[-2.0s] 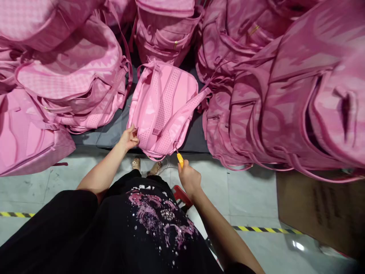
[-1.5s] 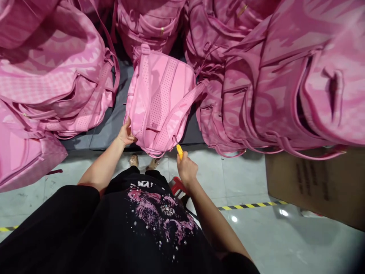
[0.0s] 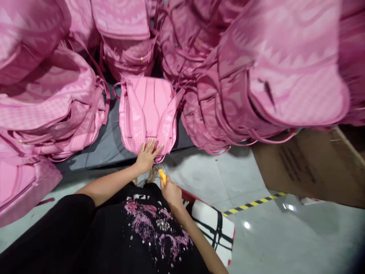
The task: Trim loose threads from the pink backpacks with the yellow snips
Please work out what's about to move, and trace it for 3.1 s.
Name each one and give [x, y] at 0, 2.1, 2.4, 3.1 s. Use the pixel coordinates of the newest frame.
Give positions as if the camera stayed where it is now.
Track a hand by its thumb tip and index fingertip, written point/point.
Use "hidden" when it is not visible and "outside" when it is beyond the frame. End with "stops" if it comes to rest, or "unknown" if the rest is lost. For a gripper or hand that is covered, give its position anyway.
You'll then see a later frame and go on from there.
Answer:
yellow-handled tool with metal tip: [163, 177] [160, 147] [158, 143] [153, 132]
pink patterned backpack: [148, 116] [139, 99] [135, 98] [139, 97]
left hand: [149, 158]/[156, 145] [144, 78]/[142, 89] [143, 79]/[141, 91] [147, 79]/[145, 88]
right hand: [161, 181]/[164, 181] [161, 144]/[161, 144] unknown

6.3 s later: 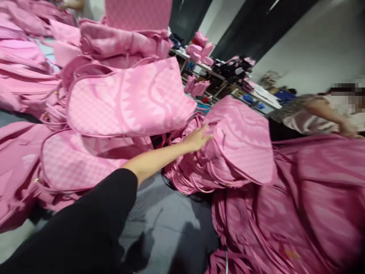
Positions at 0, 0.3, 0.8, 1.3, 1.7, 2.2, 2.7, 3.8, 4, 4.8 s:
pink patterned backpack: [130, 101] [135, 100] [324, 183] outside outside outside outside [142, 267] outside [153, 258]
left hand: [207, 137]/[204, 126] [116, 135]/[117, 117] [98, 145]/[112, 140] [114, 269]/[116, 245] outside outside outside/[107, 260] outside outside [99, 262]/outside

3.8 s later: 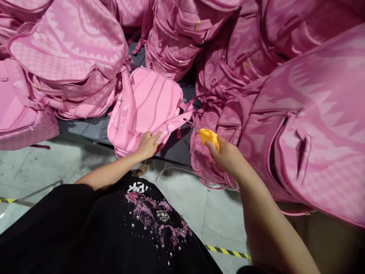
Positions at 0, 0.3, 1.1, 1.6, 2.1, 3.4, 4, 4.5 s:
yellow-handled tool with metal tip: [209, 138] [171, 168] [163, 162] [165, 159] [144, 176] [152, 173] [159, 157] [143, 140]
pink patterned backpack: [145, 112] [148, 113] [152, 109] [153, 107] [152, 105] [148, 113] [159, 121] [158, 112]
left hand: [159, 141]/[160, 131] [133, 127]/[133, 123] [118, 118]/[128, 124] [116, 112]/[133, 119] [122, 113]/[136, 120] [133, 173]/[139, 162] [149, 122]/[158, 121] [161, 100]/[160, 104]
right hand: [200, 146]/[200, 145] [172, 172]/[174, 172] [158, 165]/[163, 164] [161, 163]/[166, 164] [142, 184]/[146, 184] [150, 176]/[152, 174] [157, 157]/[157, 156] [141, 150]/[144, 153]

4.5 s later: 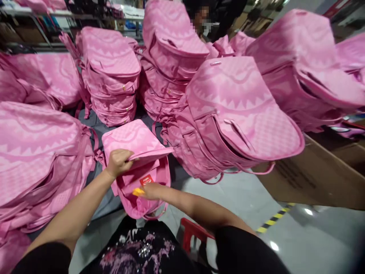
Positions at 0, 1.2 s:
yellow-handled tool with metal tip: [139, 192] [162, 185]
pink patterned backpack: [137, 164] [134, 147]
left hand: [134, 156]/[135, 158] [143, 143]/[137, 147]
right hand: [143, 204]/[146, 204] [163, 176]/[156, 184]

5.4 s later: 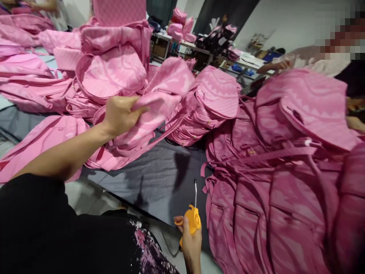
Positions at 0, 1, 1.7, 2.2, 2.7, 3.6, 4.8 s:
yellow-handled tool with metal tip: [192, 220] hidden hidden [253, 223] [177, 266] [177, 238] [147, 251]
pink patterned backpack: [151, 107] [172, 184] [172, 181] [175, 184] [178, 183] [182, 182] [179, 180]
left hand: [146, 104]/[136, 111] [150, 182]/[152, 182] [173, 220]/[177, 198] [170, 204]/[171, 196] [147, 175]/[147, 175] [153, 171]/[161, 180] [159, 179]/[161, 183]

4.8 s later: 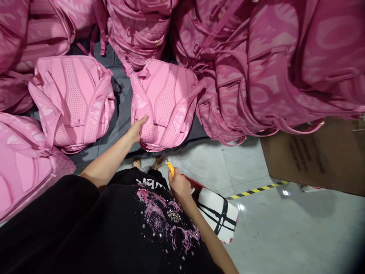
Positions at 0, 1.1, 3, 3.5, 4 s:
yellow-handled tool with metal tip: [171, 169] [193, 160] hidden [189, 128] [175, 123]
pink patterned backpack: [164, 104] [167, 92] [156, 94] [155, 92] [165, 83]
left hand: [147, 117]/[151, 120] [161, 122]/[161, 122] [163, 95]/[160, 99] [165, 84]/[163, 90] [182, 89]/[177, 96]
right hand: [170, 175]/[173, 176] [191, 165]/[189, 157] [191, 112]/[196, 114] [184, 126]/[187, 137] [176, 116]/[173, 126]

